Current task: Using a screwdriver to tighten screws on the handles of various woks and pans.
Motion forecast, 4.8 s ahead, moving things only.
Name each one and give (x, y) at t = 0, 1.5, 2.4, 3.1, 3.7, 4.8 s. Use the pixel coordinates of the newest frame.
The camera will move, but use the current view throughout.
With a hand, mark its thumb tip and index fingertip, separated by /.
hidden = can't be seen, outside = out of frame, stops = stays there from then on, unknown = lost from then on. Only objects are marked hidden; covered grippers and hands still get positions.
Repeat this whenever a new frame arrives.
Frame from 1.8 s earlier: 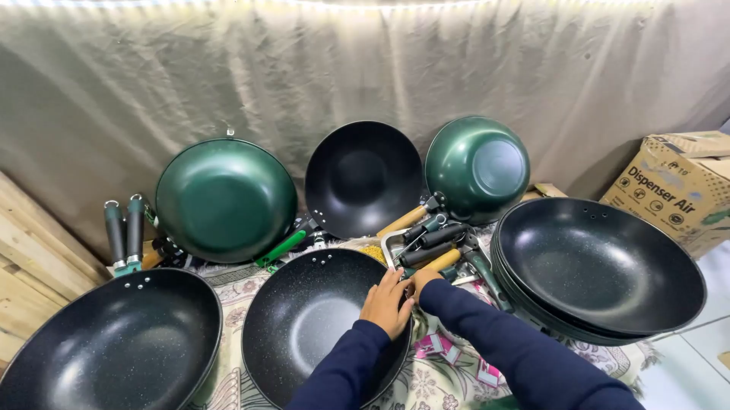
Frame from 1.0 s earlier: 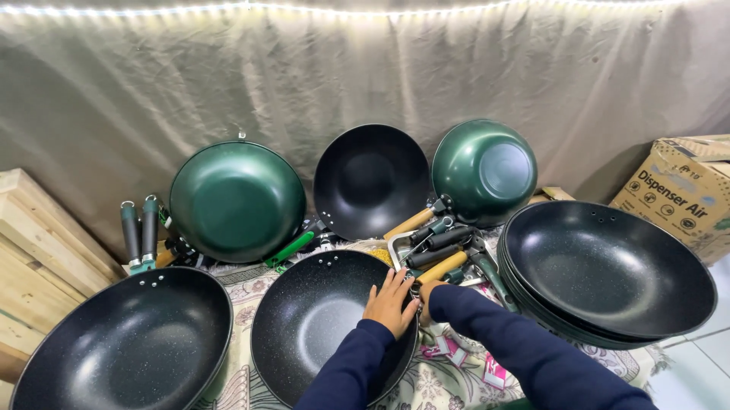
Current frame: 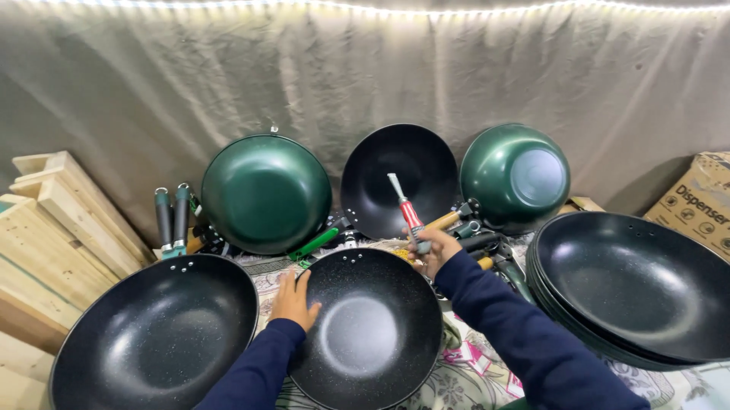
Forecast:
red and white handled screwdriver: (409, 213) (349, 304) stops
left hand: (318, 304)/(307, 272) (352, 317)/(347, 306) (352, 316)/(346, 304) (353, 317)/(348, 303) (352, 318)/(349, 304) (361, 341)/(361, 318)
right hand: (420, 235)/(402, 232) (343, 332)/(345, 330) (342, 328)/(341, 326) (344, 329)/(343, 327) (346, 331)/(345, 330) (356, 331)/(349, 320)

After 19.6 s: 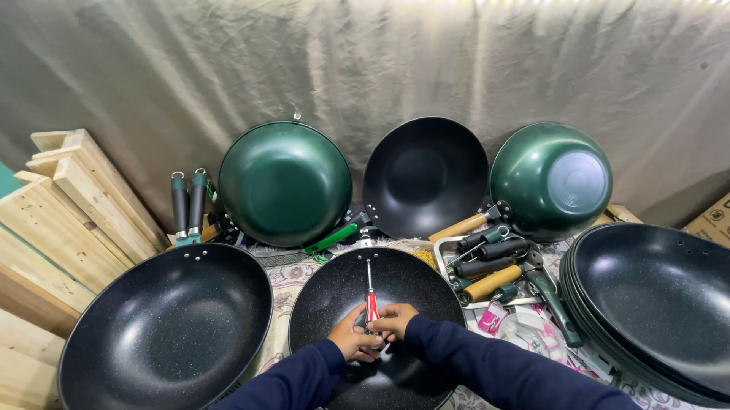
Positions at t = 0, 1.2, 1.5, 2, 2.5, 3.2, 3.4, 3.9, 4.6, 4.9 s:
right hand: (368, 327)/(368, 321) (369, 321)/(369, 321) (365, 325)/(368, 318) (368, 321)/(368, 314) (371, 321)/(366, 312) (372, 324)/(369, 318) (368, 321)/(367, 317) (371, 322)/(370, 317) (370, 318)/(369, 307) (370, 320)/(371, 305)

